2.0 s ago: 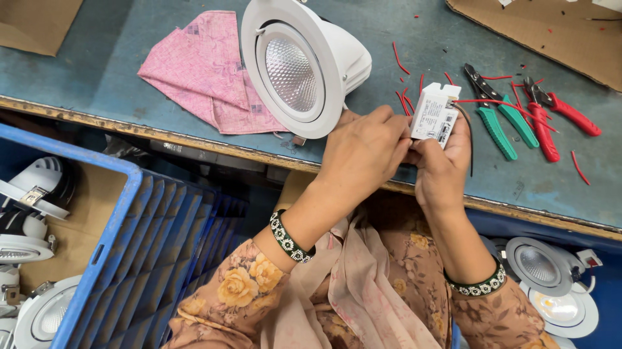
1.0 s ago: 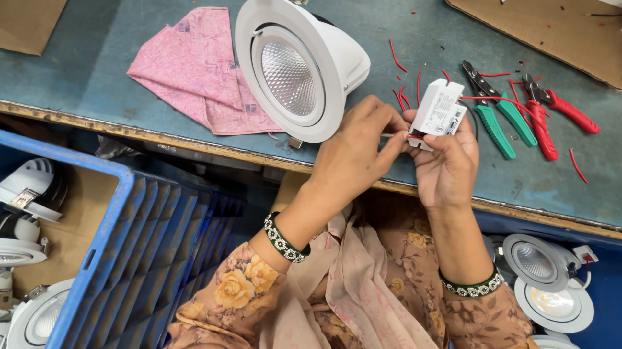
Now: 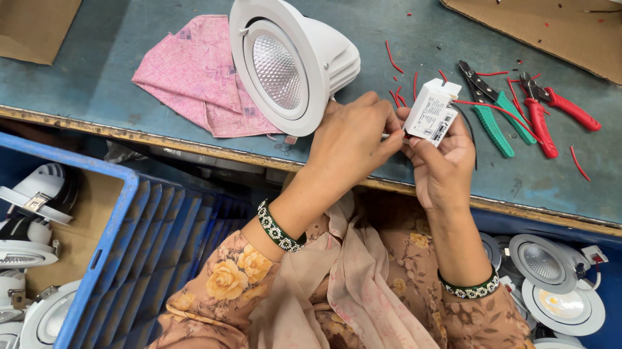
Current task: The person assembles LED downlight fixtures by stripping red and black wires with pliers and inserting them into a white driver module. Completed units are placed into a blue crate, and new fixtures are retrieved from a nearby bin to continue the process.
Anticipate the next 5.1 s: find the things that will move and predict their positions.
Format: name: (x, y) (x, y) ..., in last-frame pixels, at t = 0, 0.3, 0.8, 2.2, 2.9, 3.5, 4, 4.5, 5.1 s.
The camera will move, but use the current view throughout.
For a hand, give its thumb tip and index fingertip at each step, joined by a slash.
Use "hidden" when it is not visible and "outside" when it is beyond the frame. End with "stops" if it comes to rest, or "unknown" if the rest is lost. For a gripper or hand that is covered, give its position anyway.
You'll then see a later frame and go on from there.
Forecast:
white driver module with red and black wires: (431, 112) (432, 114) (430, 114) (432, 110) (411, 121) (409, 122) (414, 124) (407, 127) (407, 126)
left hand: (398, 135)/(386, 132) (398, 137)/(388, 134) (407, 135)/(401, 122) (399, 135)/(395, 127) (396, 138)/(391, 131) (396, 138)/(391, 133) (400, 140)/(394, 135) (396, 150)/(394, 145) (395, 141)/(393, 139)
right hand: (413, 138)/(427, 103) (415, 137)/(428, 105) (417, 135)/(432, 101) (423, 136)/(437, 103) (416, 157)/(428, 125) (416, 137)/(417, 136) (413, 144)/(422, 133) (404, 146)/(414, 141) (435, 146)/(435, 138)

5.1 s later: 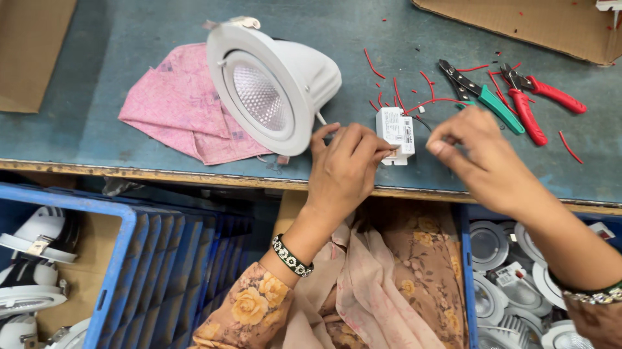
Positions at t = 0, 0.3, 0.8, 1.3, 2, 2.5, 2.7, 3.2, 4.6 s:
white driver module with red and black wires: (395, 134) (391, 133) (391, 136) (392, 139) (391, 134) (396, 131) (398, 128) (404, 133) (403, 114)
left hand: (385, 150)/(383, 148) (382, 149)/(381, 147) (382, 155)/(378, 153) (379, 153)/(378, 156) (380, 151)/(380, 154) (381, 144)/(376, 144) (383, 142)/(379, 141) (390, 143)/(385, 142) (385, 143)/(384, 135)
right hand: (426, 150)/(425, 142) (402, 156)/(403, 143) (394, 158)/(401, 152) (421, 147)/(418, 148) (396, 156)/(400, 152) (406, 339)/(387, 314) (406, 296)/(392, 259) (407, 205)/(411, 192) (409, 141)/(415, 103)

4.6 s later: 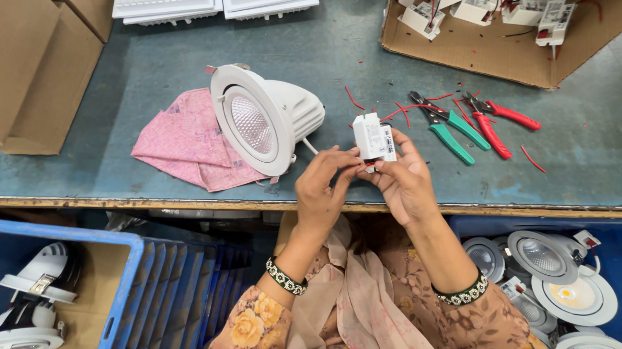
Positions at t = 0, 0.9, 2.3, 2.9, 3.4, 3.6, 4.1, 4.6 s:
large white LED downlight fixture: (263, 117) (263, 117) (263, 117) (263, 117) (263, 117) (263, 117) (259, 106) (253, 95)
left hand: (358, 164)/(355, 157) (364, 159)/(367, 146) (365, 164)/(363, 157) (367, 161)/(363, 139) (368, 167)/(366, 143) (369, 163)/(365, 148) (356, 159)/(362, 143) (204, 76)/(203, 68)

